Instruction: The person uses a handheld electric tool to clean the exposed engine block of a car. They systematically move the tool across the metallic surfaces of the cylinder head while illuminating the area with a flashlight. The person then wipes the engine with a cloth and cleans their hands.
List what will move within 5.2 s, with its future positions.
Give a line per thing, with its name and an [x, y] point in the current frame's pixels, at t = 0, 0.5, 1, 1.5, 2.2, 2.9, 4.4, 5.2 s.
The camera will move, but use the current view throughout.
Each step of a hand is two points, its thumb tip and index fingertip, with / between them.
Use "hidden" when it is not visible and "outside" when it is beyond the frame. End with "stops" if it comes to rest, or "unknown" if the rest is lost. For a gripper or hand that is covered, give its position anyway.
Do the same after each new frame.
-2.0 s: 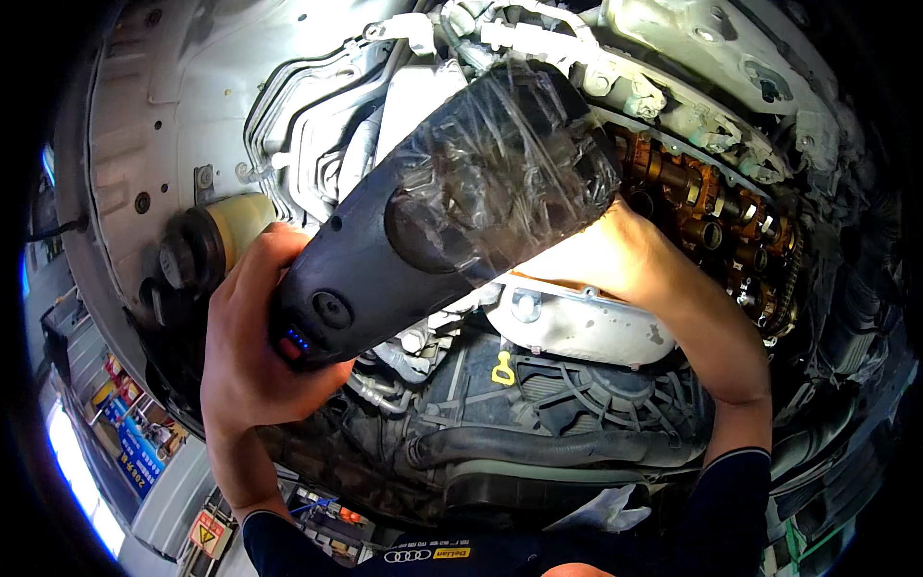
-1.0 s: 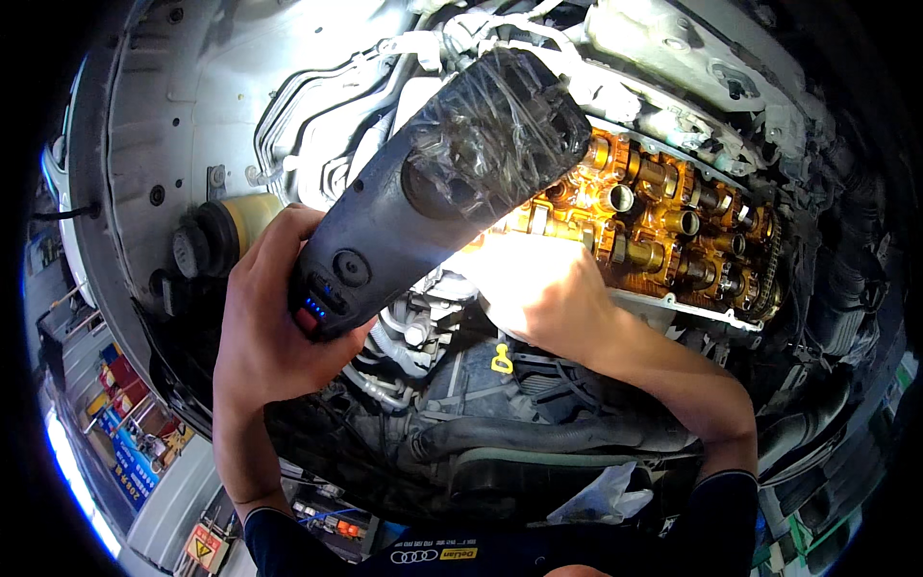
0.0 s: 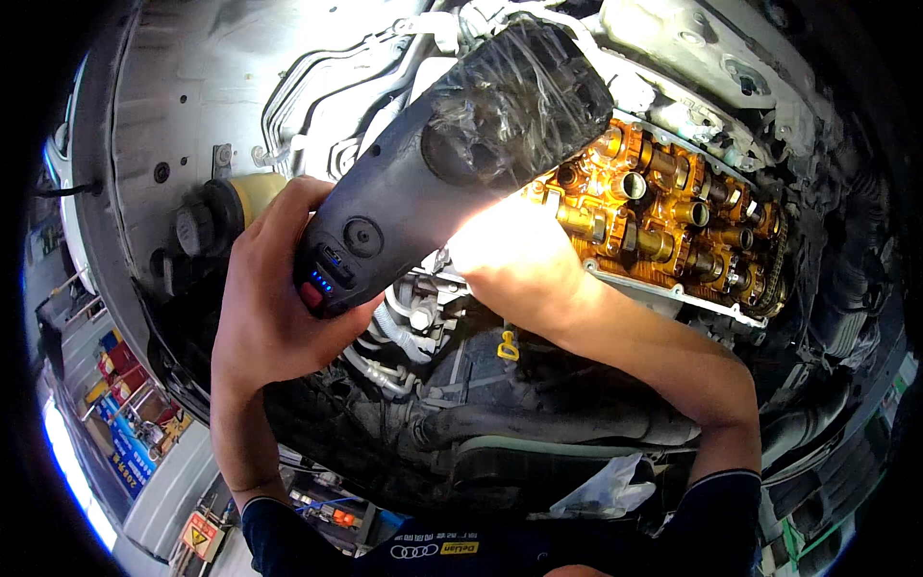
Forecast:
right hand: [469, 257]/[469, 245] [496, 264]/[491, 252] [480, 253]/[480, 246] [484, 266]/[481, 245] [500, 280]/[498, 268] [485, 270]/[479, 255] [485, 263]/[474, 245] [485, 265]/[479, 253]

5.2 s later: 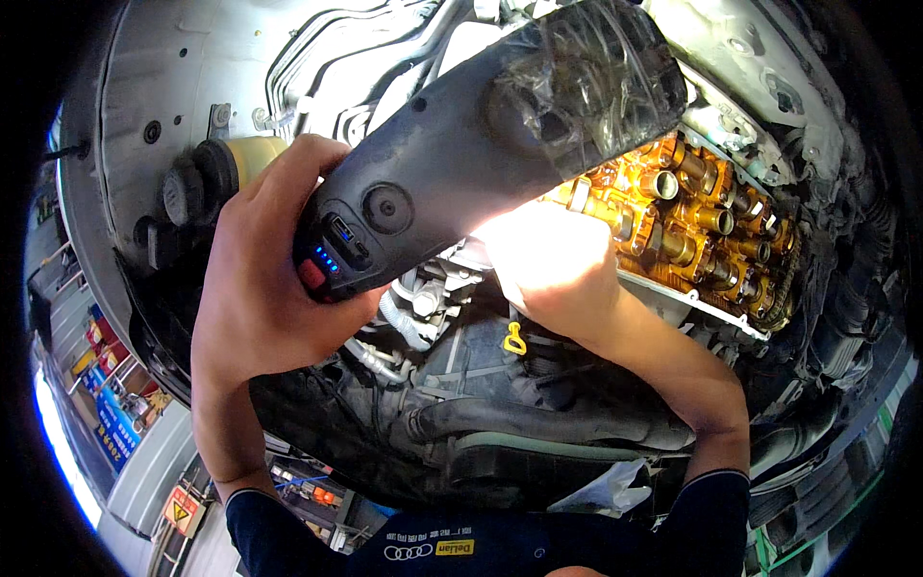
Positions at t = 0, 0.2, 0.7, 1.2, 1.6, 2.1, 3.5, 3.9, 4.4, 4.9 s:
black work light wrapped in clear tape: [489, 146] [486, 146] [488, 143] [484, 147] [485, 149] [483, 145] [480, 142] [477, 146] [474, 148] [470, 140]
left hand: [362, 279]/[353, 168] [362, 278]/[351, 164] [362, 278]/[352, 154] [360, 278]/[349, 154] [359, 281]/[348, 150] [359, 281]/[347, 153] [357, 281]/[347, 152] [356, 278]/[346, 154] [358, 277]/[350, 164] [380, 267]/[358, 174]
right hand: [502, 253]/[496, 240] [500, 250]/[494, 237] [499, 254]/[493, 240] [509, 246]/[501, 222] [505, 236]/[491, 200] [506, 236]/[490, 205] [494, 300]/[494, 277] [497, 292]/[494, 272] [511, 280]/[511, 264] [508, 263]/[491, 207]

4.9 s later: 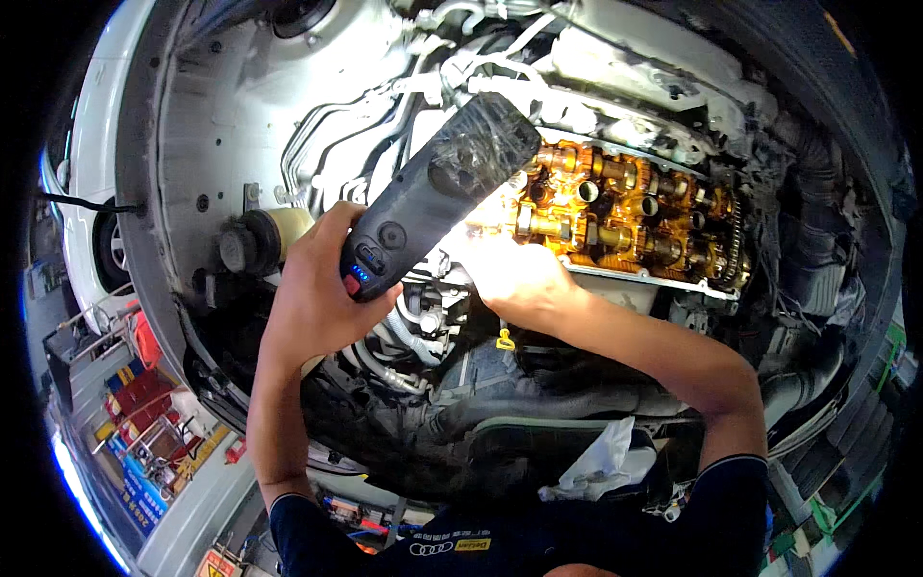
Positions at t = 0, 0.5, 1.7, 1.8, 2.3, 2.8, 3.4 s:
black work light wrapped in clear tape: [437, 193] [437, 189] [429, 189] [425, 185] [427, 187] [435, 188] [467, 212]
right hand: [486, 279]/[466, 239] [486, 284]/[468, 250] [474, 286]/[470, 273] [476, 278]/[474, 268] [466, 282]/[465, 272] [493, 287]/[468, 252] [497, 287]/[475, 254]

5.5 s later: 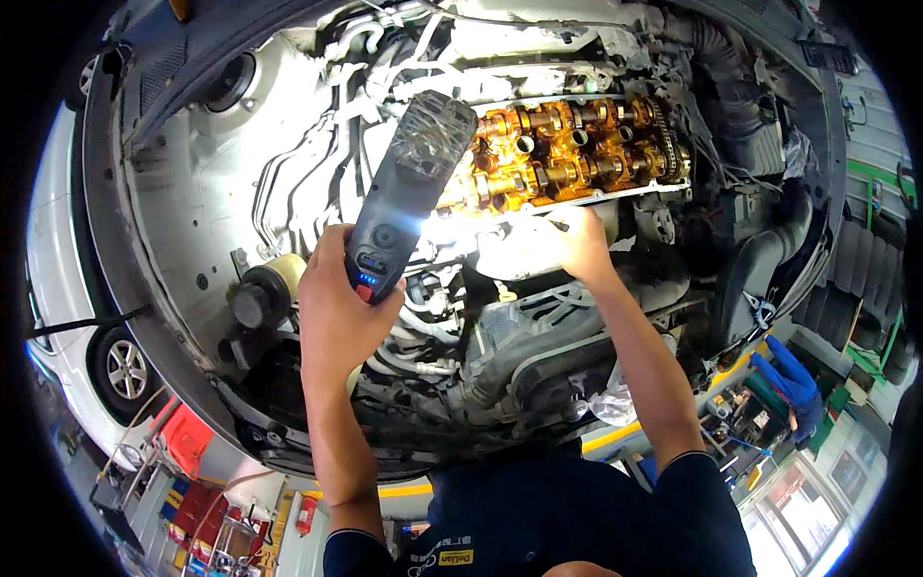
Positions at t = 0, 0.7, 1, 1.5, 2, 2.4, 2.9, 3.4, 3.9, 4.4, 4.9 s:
small thin metal scraper blade: [557, 225] [538, 226] [531, 225] [523, 227] [517, 224] [525, 219] [506, 221] [508, 220] [506, 221] hidden hidden
right hand: [532, 226]/[533, 222] [511, 230]/[515, 214] [511, 235]/[514, 223] [502, 234]/[515, 223] [506, 225]/[517, 220] [504, 219]/[514, 220] [489, 235]/[507, 235] [488, 230]/[506, 227] [490, 225]/[505, 231] [481, 226]/[485, 230] [486, 226]/[483, 230]

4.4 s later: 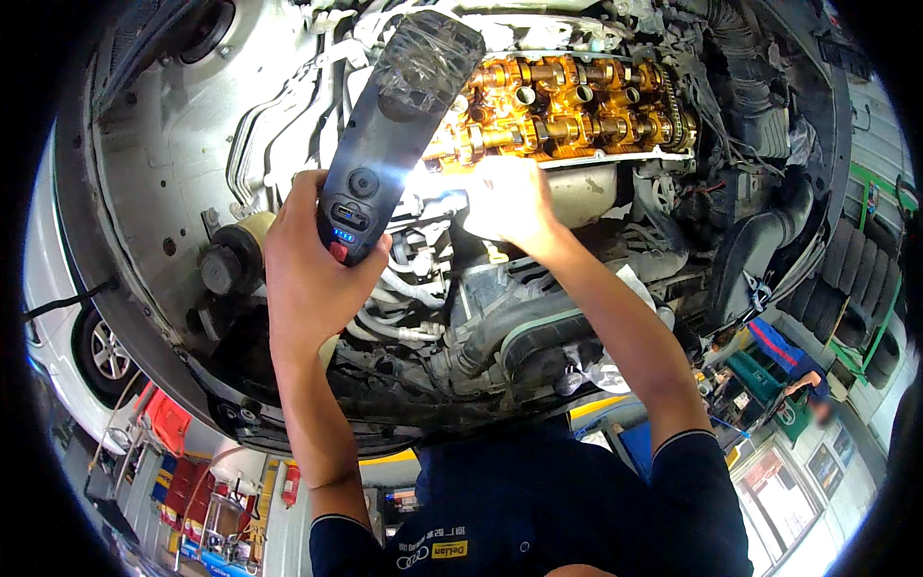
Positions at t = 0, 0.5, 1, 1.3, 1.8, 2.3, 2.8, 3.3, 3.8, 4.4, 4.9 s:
small thin metal scraper blade: hidden hidden hidden hidden hidden hidden hidden [485, 183] [571, 170] [609, 167] [608, 168]
right hand: [473, 181]/[477, 186] [478, 181]/[475, 187] [466, 182]/[463, 186] [463, 181]/[463, 184] [472, 182]/[479, 189] [467, 182]/[464, 180] [456, 187]/[450, 182] [466, 188]/[472, 190] [550, 173]/[551, 171] [599, 166]/[604, 166] [597, 169]/[601, 169]

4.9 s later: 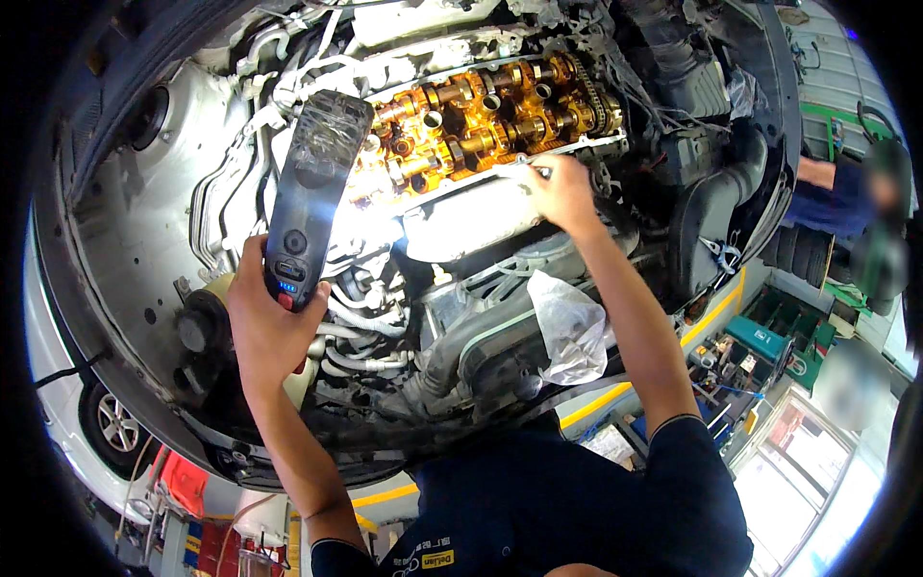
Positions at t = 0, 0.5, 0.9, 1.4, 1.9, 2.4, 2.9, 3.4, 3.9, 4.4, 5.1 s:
black work light wrapped in clear tape: [316, 198] [316, 201] [317, 197] [315, 196] [317, 196] [315, 194] [275, 191] [292, 175] [325, 132] stops
small thin metal scraper blade: [537, 169] [519, 181] [524, 178] [499, 185] [482, 187] [465, 189] [459, 199] hidden hidden hidden hidden
left hand: [316, 288]/[281, 248] [315, 286]/[280, 248] [317, 289]/[281, 248] [315, 287]/[282, 252] [317, 285]/[283, 251] [319, 284]/[282, 252] [303, 277]/[261, 250] [285, 272]/[246, 225] [277, 209]/[259, 158] [274, 215]/[262, 155] [272, 209]/[256, 162]
right hand: [525, 172]/[531, 171] [508, 178]/[515, 180] [505, 176]/[504, 174] [477, 182]/[474, 182] [442, 195]/[456, 196] [446, 193]/[461, 194] [439, 200]/[450, 198] [391, 218]/[366, 202] [359, 233]/[351, 218] [358, 242]/[359, 233] [352, 210]/[346, 203]

